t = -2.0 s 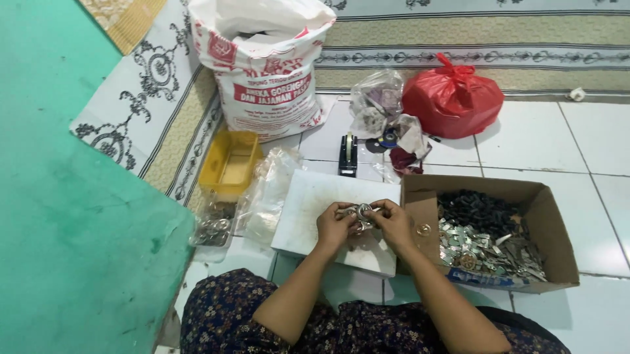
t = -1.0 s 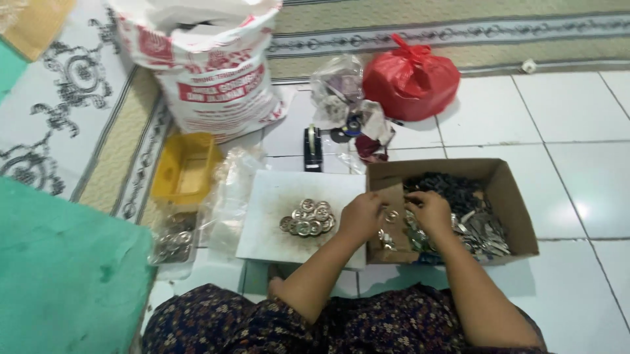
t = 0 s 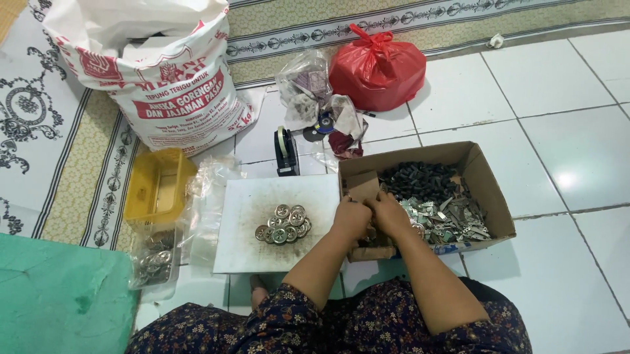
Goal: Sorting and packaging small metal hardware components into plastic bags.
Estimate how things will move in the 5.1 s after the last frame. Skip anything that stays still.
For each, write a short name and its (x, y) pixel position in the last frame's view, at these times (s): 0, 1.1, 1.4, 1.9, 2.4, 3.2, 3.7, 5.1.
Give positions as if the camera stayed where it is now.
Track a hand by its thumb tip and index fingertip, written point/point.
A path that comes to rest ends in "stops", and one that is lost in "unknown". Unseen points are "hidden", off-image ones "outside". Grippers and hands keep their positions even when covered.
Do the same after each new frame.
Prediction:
small stack of round metal discs: hidden (363, 203) (359, 200) (355, 200) (295, 217) hidden hidden hidden
left hand: (360, 222)/(359, 228) (362, 201)/(360, 193) (356, 201)/(353, 190) (352, 201)/(345, 192) (288, 216)/(287, 208) (297, 207)/(298, 198) (361, 218)/(363, 220) (362, 219)/(362, 226)
right hand: (374, 221)/(370, 209) (375, 207)/(374, 198) (373, 210)/(375, 197) (366, 202)/(370, 189) (306, 215)/(309, 206) (353, 199)/(352, 193) (380, 223)/(377, 215) (377, 226)/(377, 227)

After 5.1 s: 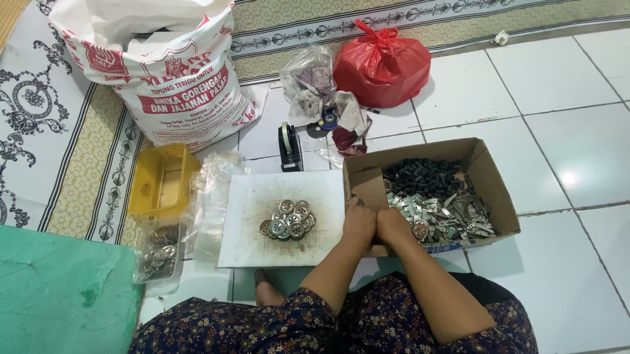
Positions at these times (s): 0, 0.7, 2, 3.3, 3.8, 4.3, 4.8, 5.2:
small stack of round metal discs: (419, 229) (419, 229) (373, 206) hidden hidden hidden hidden hidden
small stack of round metal discs: hidden hidden hidden hidden hidden (418, 226) (412, 205) (407, 204)
left hand: (365, 217)/(366, 224) (365, 216)/(367, 222) (348, 211)/(342, 199) (341, 212)/(344, 202) (396, 213)/(396, 213) (393, 212)/(394, 211) (398, 207)/(393, 199) (389, 207)/(385, 203)
right hand: (381, 225)/(380, 225) (380, 225)/(382, 225) (376, 209)/(381, 199) (413, 203)/(411, 195) (431, 221)/(429, 224) (429, 220)/(418, 220) (415, 210)/(419, 202) (410, 210)/(415, 198)

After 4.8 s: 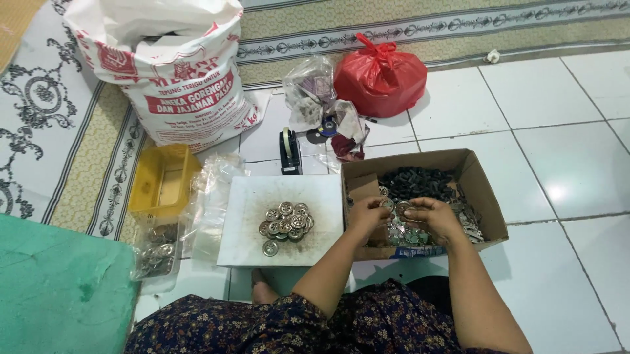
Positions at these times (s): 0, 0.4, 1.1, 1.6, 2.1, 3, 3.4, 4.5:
small stack of round metal discs: (403, 208) (398, 207) (330, 209) (278, 211) hidden hidden hidden hidden
brown cardboard divider flap: (363, 192) (363, 192) (363, 192) (363, 192) (363, 192) (370, 204) (370, 208) (355, 188)
left hand: (390, 210)/(385, 202) (381, 209)/(377, 205) (324, 213)/(316, 202) (267, 218)/(262, 208) (273, 217)/(272, 202) (376, 178)/(370, 175) (378, 184)/(363, 173) (370, 193)/(366, 190)
right hand: (406, 213)/(410, 205) (401, 213)/(406, 202) (336, 219)/(339, 201) (285, 218)/(283, 198) (325, 210)/(320, 200) (385, 193)/(382, 184) (387, 186)/(382, 174) (391, 194)/(385, 183)

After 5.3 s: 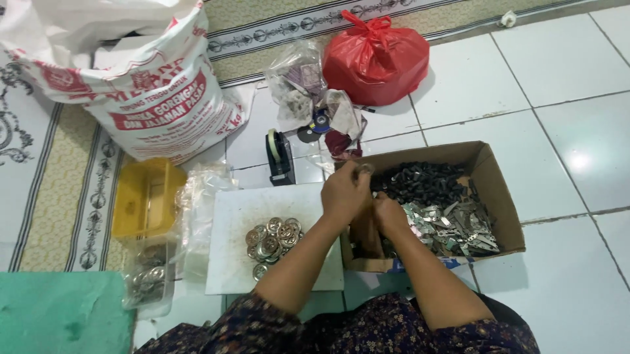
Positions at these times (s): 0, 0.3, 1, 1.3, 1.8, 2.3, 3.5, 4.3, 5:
round silver metal disc: (365, 170) (320, 211) (263, 244) (258, 247) hidden hidden hidden hidden hidden
round dull metal disc: hidden hidden (386, 204) (398, 200) (404, 203) (390, 197) hidden hidden hidden
left hand: (363, 173)/(360, 179) (317, 216)/(320, 220) (263, 252)/(265, 254) (261, 252)/(265, 257) (261, 249)/(266, 254) (310, 235)/(308, 223) (242, 220)/(242, 210) (348, 212)/(352, 217) (349, 217)/(354, 222)
right hand: (377, 211)/(374, 202) (381, 206)/(377, 201) (382, 208)/(389, 202) (400, 201)/(408, 200) (409, 203)/(414, 203) (397, 202)/(404, 196) (315, 211)/(311, 195) (367, 234)/(368, 231) (369, 223)/(375, 223)

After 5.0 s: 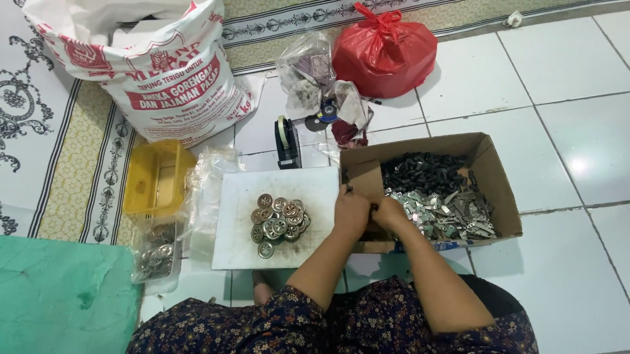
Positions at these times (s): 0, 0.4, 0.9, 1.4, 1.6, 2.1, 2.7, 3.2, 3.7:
small stack of round metal discs: hidden (373, 203) (367, 195) (359, 191) (353, 190) (347, 193) (345, 196) (339, 200) (321, 207)
left hand: (355, 204)/(359, 209) (366, 201)/(365, 193) (363, 202)/(365, 194) (351, 196)/(350, 190) (349, 193)/(346, 189) (343, 196)/(341, 191) (342, 199)/(340, 193) (339, 202)/(336, 196) (320, 209)/(318, 204)
right hand: (374, 212)/(379, 212) (379, 217)/(381, 210) (371, 209)/(373, 194) (363, 225)/(360, 209) (362, 238)/(351, 202) (366, 220)/(361, 196) (363, 207)/(362, 201) (360, 227)/(353, 206) (371, 207)/(367, 198)

